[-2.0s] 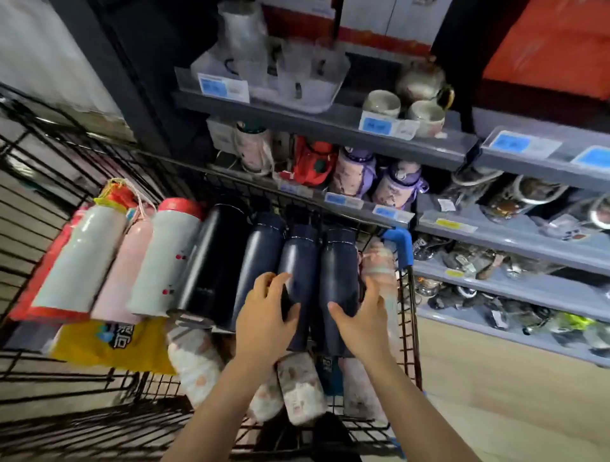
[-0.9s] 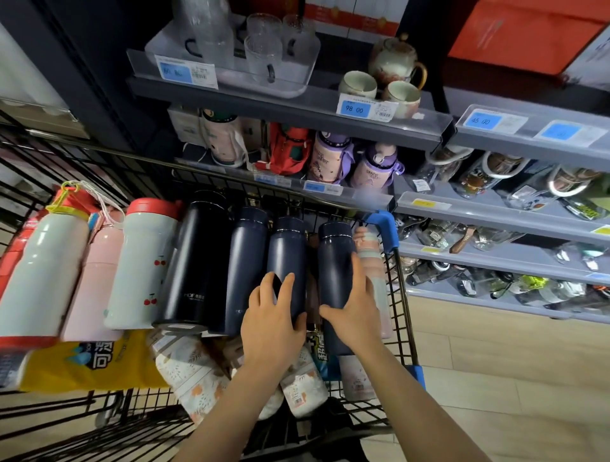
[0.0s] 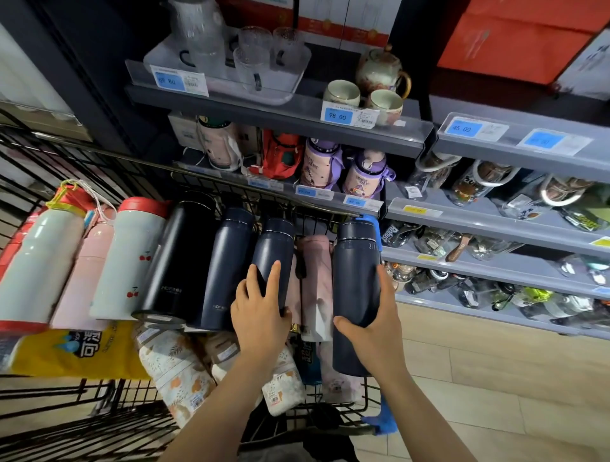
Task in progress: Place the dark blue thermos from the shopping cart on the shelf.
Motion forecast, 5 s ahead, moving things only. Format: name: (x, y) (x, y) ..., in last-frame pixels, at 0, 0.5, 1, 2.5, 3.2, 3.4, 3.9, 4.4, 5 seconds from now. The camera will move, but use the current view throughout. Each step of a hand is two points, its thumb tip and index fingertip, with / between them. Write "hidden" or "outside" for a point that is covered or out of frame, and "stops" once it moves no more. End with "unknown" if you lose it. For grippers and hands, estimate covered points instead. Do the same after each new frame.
dark blue thermos: (356, 295) (360, 297) (351, 304) outside hidden hidden hidden hidden hidden
dark blue thermos: (272, 276) (278, 278) (280, 277) outside hidden hidden hidden hidden hidden
left hand: (288, 327)/(274, 274) (294, 311)/(276, 267) (295, 296)/(281, 259) outside unknown
right hand: (336, 316)/(378, 264) (339, 319)/(380, 267) (332, 327)/(369, 273) outside unknown

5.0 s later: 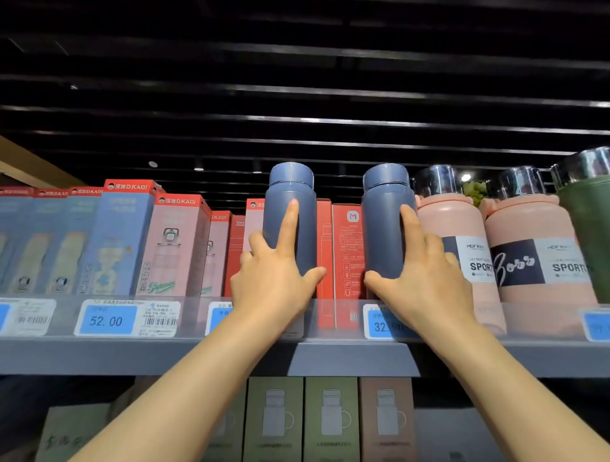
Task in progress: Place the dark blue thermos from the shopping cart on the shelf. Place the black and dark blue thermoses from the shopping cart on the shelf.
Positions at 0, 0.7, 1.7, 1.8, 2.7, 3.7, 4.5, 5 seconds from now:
dark blue thermos: (390, 249) (375, 253) (370, 256) (368, 245) stops
dark blue thermos: (290, 246) (315, 252) (311, 255) (310, 242) stops
left hand: (326, 264)/(290, 196) (344, 292)/(313, 203) (342, 267)/(312, 204) (343, 256)/(323, 210) unknown
right hand: (368, 271)/(404, 201) (354, 274)/(390, 208) (363, 255)/(381, 204) (354, 263)/(360, 218) unknown

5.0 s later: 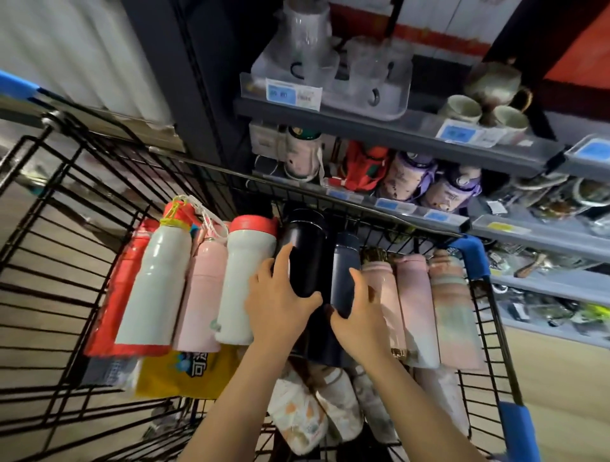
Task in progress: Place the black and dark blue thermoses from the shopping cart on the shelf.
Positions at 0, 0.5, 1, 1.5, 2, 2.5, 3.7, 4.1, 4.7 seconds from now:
dark blue thermos: (342, 293) (334, 295) (331, 295) (336, 298) (562, 297) hidden hidden hidden hidden
black thermos: (302, 276) (251, 281) (245, 288) (255, 290) (476, 279) hidden hidden hidden hidden
left hand: (316, 290)/(289, 240) (273, 300)/(232, 247) (267, 305)/(229, 253) (281, 309)/(243, 253) (512, 328)/(488, 252) unknown
right hand: (327, 306)/(352, 266) (318, 315)/(334, 268) (312, 327)/(323, 270) (321, 329)/(352, 265) (521, 339)/outside unknown

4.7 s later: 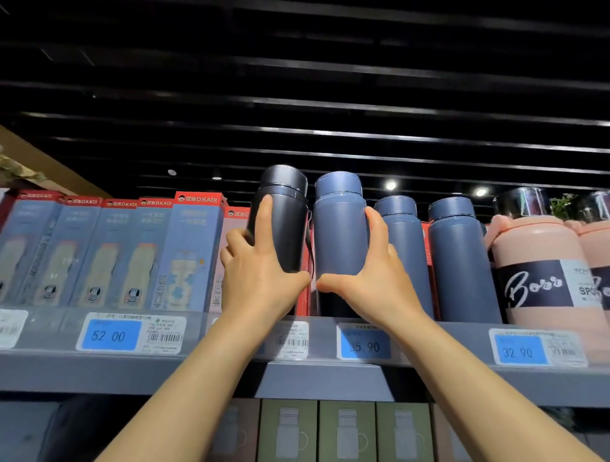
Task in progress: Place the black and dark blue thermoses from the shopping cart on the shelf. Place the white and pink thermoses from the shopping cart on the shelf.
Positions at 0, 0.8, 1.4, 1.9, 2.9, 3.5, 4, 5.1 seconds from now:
dark blue thermos: (340, 250) (343, 262) (340, 266) (341, 268) hidden hidden hidden hidden
black thermos: (279, 244) (273, 257) (277, 261) (280, 262) hidden hidden hidden hidden
left hand: (305, 271)/(265, 193) (299, 291)/(262, 210) (296, 300)/(269, 219) (291, 273)/(272, 222) unknown
right hand: (318, 280)/(364, 203) (314, 286)/(361, 218) (321, 293)/(355, 223) (323, 272)/(356, 226) unknown

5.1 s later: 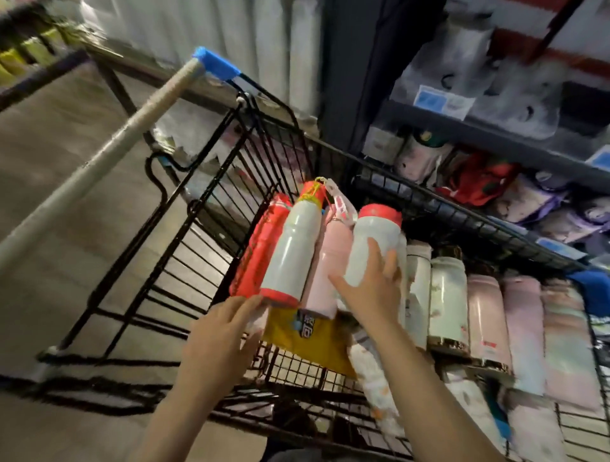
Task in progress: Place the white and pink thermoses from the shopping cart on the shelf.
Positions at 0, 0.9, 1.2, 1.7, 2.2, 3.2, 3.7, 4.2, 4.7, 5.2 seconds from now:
slim white bottle with coral cap and strap: (294, 248) (299, 238) (296, 242) (330, 249) (533, 266) hidden hidden hidden hidden hidden
wide white tumbler with coral lid: (371, 259) (372, 262) (373, 261) (421, 263) outside hidden hidden hidden hidden hidden
left hand: (256, 338)/(260, 300) (318, 253)/(301, 217) (314, 255)/(296, 217) (343, 276)/(333, 221) (539, 318)/(547, 241) unknown
right hand: (333, 270)/(375, 236) (335, 264)/(375, 236) (348, 263)/(385, 232) (399, 266)/(454, 236) outside unknown

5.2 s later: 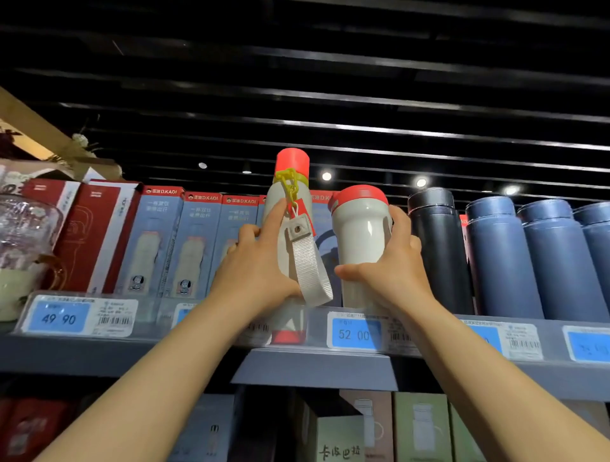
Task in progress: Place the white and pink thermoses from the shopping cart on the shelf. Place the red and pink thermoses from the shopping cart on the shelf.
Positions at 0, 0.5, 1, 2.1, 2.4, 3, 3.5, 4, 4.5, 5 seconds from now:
left hand: (314, 284)/(281, 196) (325, 237)/(270, 181) (313, 249)/(281, 183) (308, 267)/(278, 189) (307, 271)/(280, 188) (304, 264)/(306, 230) (260, 309)/(265, 284) unknown
right hand: (336, 267)/(386, 201) (339, 264)/(387, 201) (340, 259)/(394, 195) (333, 274)/(390, 192) (332, 273)/(380, 202) (351, 274)/(378, 236) (385, 461)/(393, 364) unknown

